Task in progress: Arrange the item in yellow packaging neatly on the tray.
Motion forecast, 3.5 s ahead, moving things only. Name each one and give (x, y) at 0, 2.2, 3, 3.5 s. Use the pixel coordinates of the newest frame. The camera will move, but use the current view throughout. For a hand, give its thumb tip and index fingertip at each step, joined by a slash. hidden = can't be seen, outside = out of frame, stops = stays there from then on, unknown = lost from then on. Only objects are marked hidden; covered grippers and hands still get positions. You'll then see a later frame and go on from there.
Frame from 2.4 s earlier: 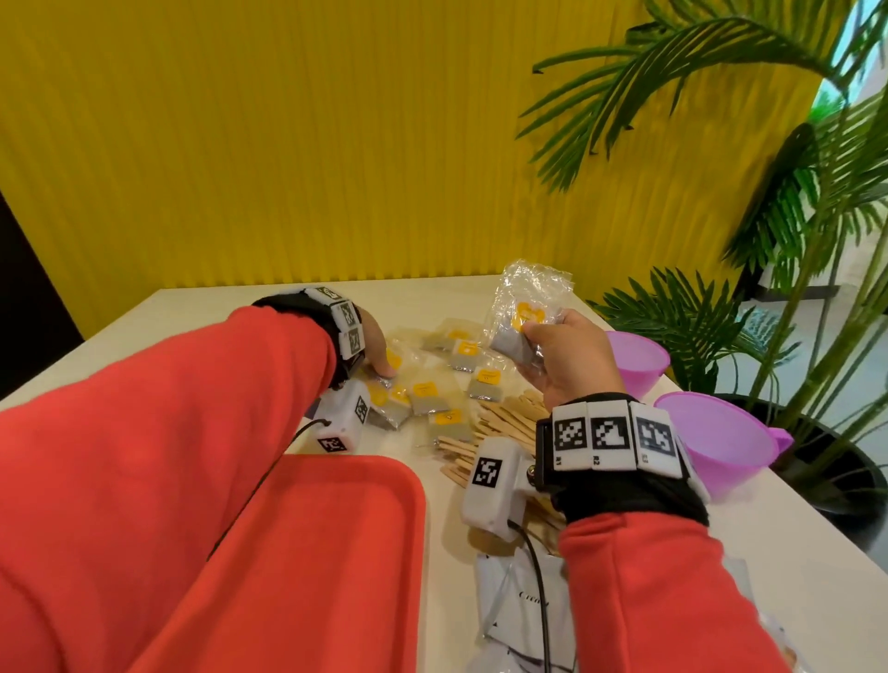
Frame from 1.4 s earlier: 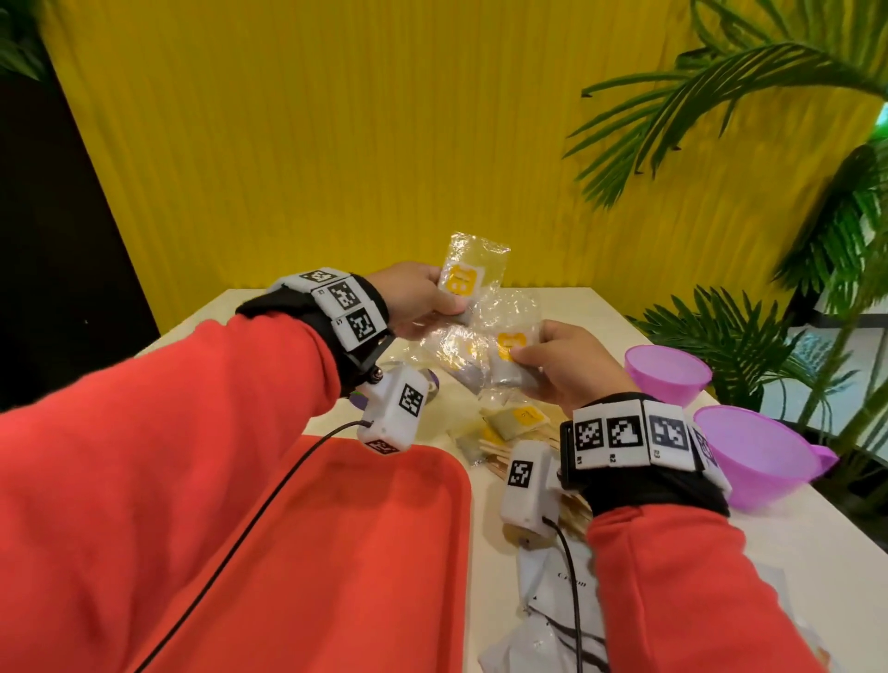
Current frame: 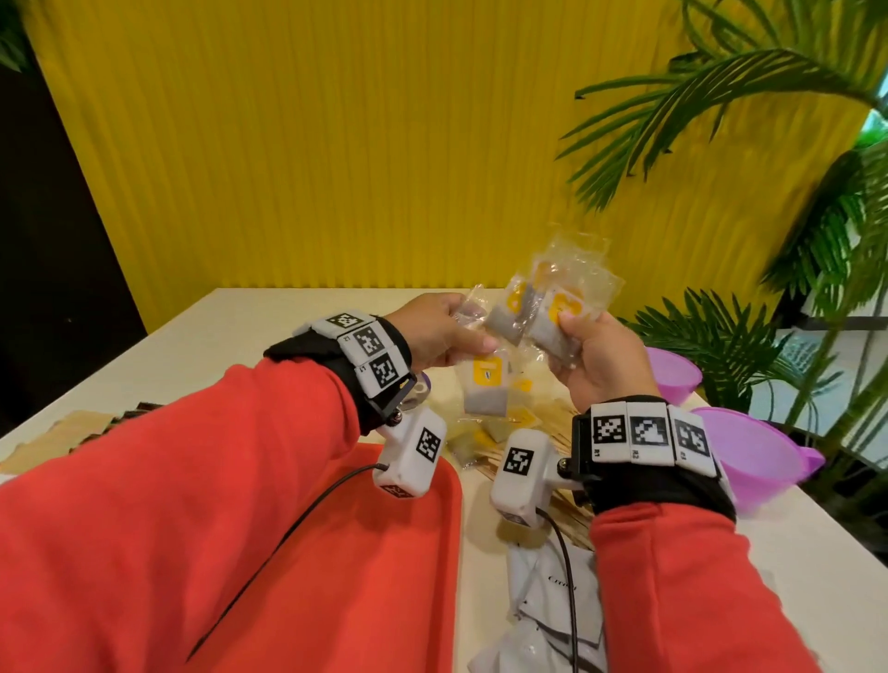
bunch of yellow-label tea bags: (568, 301) (554, 319) (570, 315) (561, 323)
left hand: (493, 348)/(489, 319) (413, 424)/(407, 412) (483, 417)/(461, 413) (510, 344)/(518, 340)

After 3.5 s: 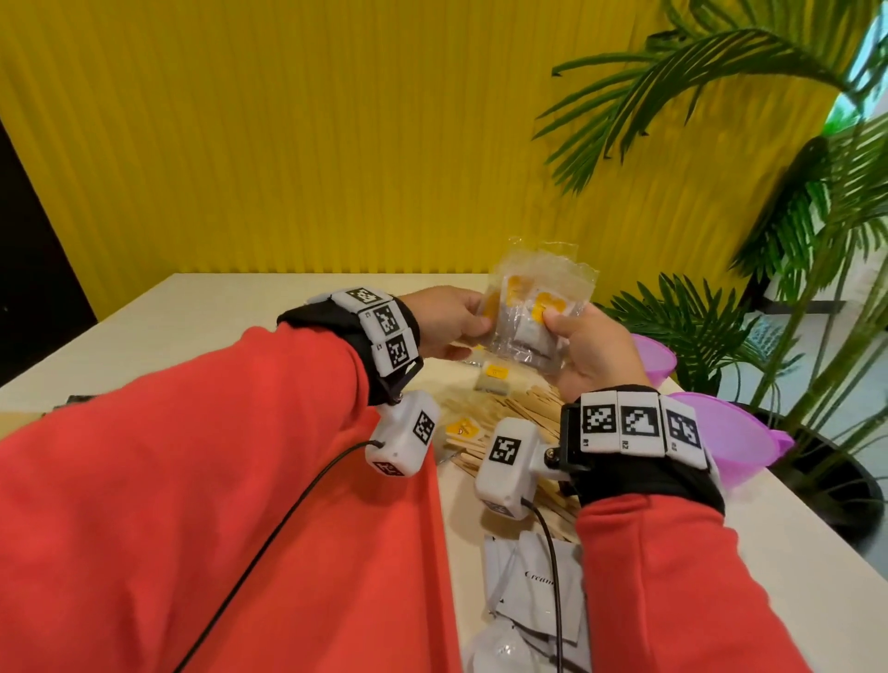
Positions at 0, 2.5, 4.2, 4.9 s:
bunch of yellow-label tea bags: (537, 308) (575, 302) (560, 304) (544, 290)
yellow-label tea bag: hidden hidden (412, 318) (458, 252)
left hand: (485, 330)/(493, 326) (479, 388)/(460, 359) (415, 312)/(404, 309) (444, 252)/(435, 253)
right hand: (537, 317)/(540, 303) (573, 318)/(573, 314) (560, 311)/(568, 302) (544, 295)/(547, 291)

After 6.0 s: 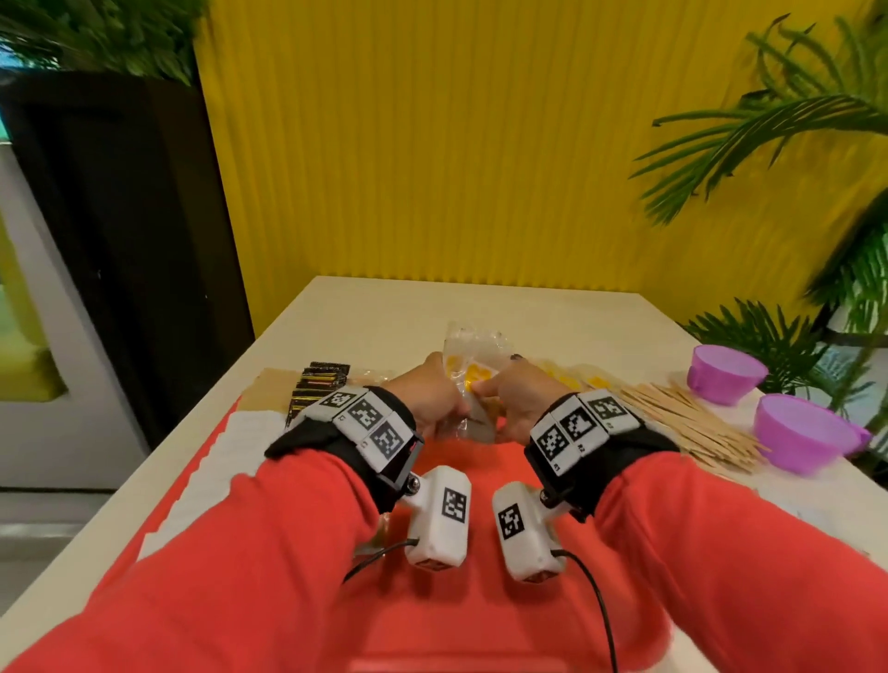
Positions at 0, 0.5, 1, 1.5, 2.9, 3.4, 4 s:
bunch of yellow-label tea bags: (475, 377) (472, 435) (471, 457) (447, 439) (433, 461) (433, 463) (435, 470)
left hand: (473, 424)/(464, 386) (444, 417)/(449, 403) (452, 405)/(447, 400) (418, 385)/(424, 375) (418, 401)/(413, 385) (421, 393)/(409, 381) (416, 403)/(407, 398)
right hand: (472, 397)/(472, 393) (471, 437)/(472, 417) (490, 508)/(477, 471) (451, 452)/(467, 439) (430, 463)/(443, 462) (418, 449)/(435, 455) (424, 486)/(450, 470)

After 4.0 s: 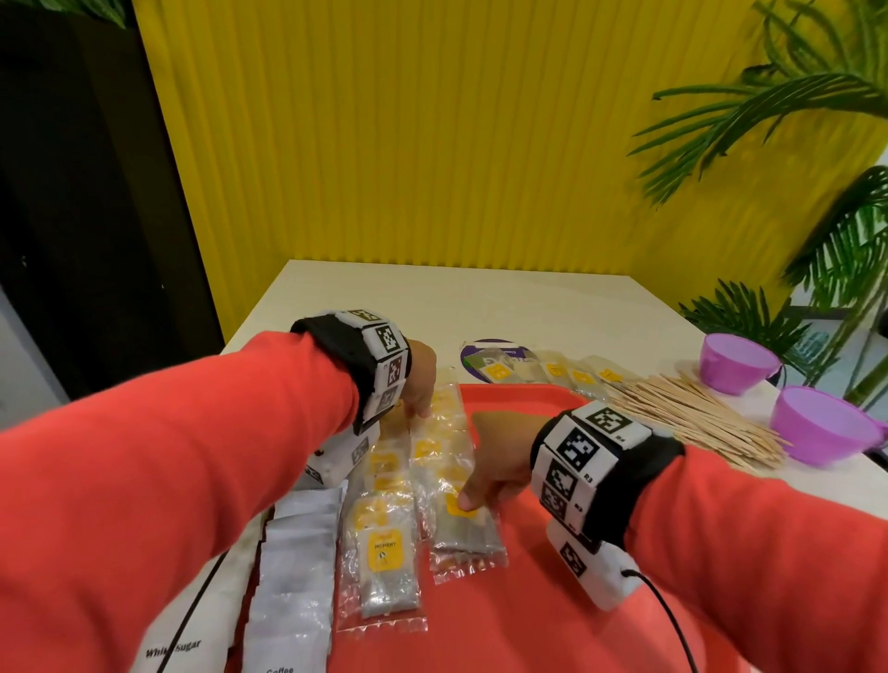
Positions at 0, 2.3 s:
left hand: (430, 411)/(416, 404) (421, 341)/(400, 342)
right hand: (454, 511)/(485, 493) (471, 378)/(475, 410)

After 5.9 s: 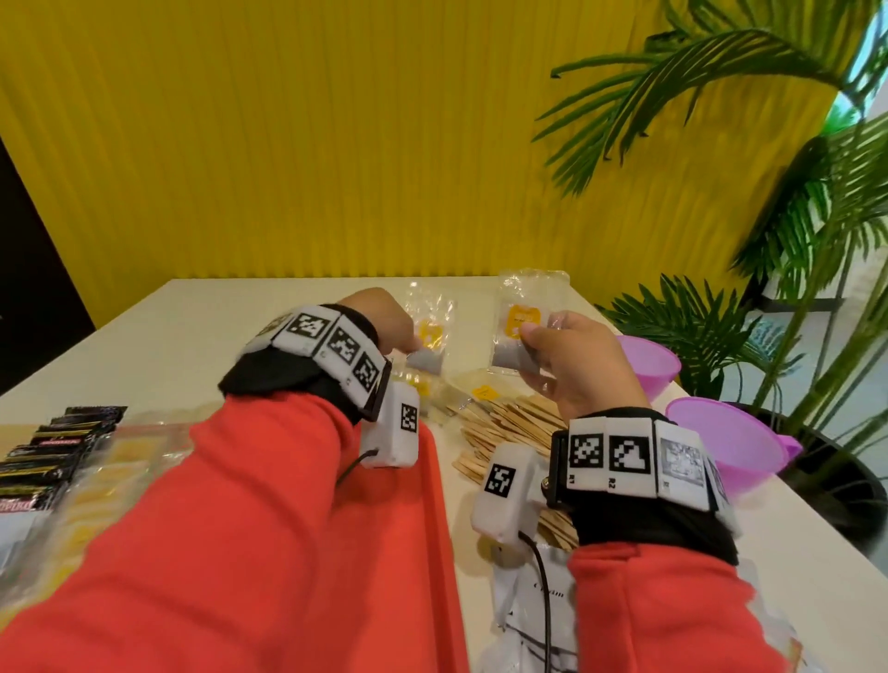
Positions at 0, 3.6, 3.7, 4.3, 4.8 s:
small stack of yellow-label tea bags: (429, 333) (296, 281) (299, 283) (328, 281) (288, 270)
left hand: (420, 340)/(400, 340) (325, 290)/(316, 285) (324, 289)/(318, 287) (370, 298)/(364, 294) (319, 315)/(319, 284)

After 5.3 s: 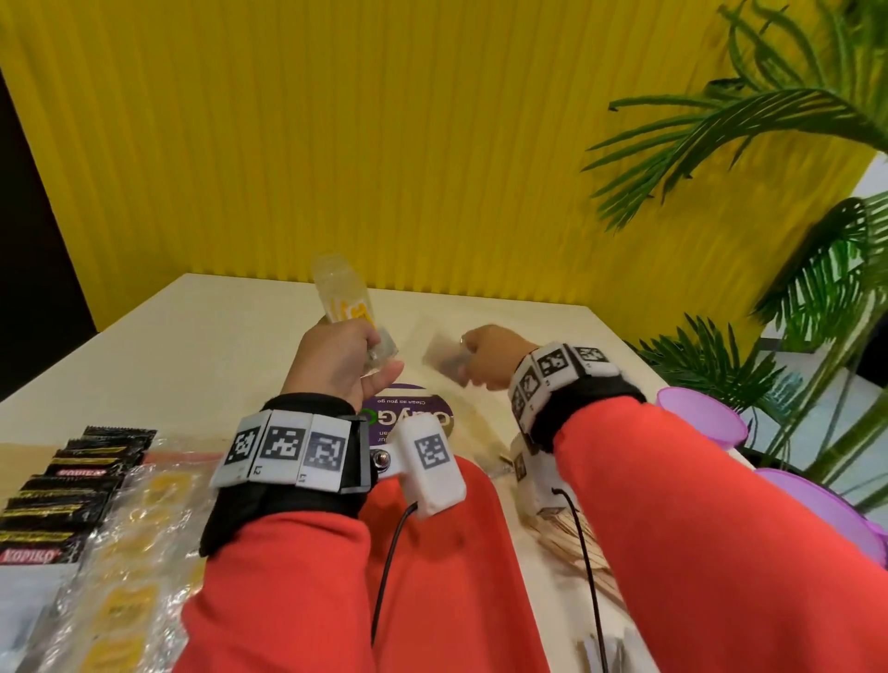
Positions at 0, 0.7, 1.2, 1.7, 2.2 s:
small stack of yellow-label tea bags: (351, 308) (358, 306) (367, 304) (370, 306) (387, 316)
left hand: (375, 339)/(376, 325) (397, 329)/(390, 321) (405, 307)/(400, 311) (409, 306)/(403, 309) (427, 303)/(419, 313)
right hand: (461, 371)/(457, 364) (460, 392)/(462, 397) unknown

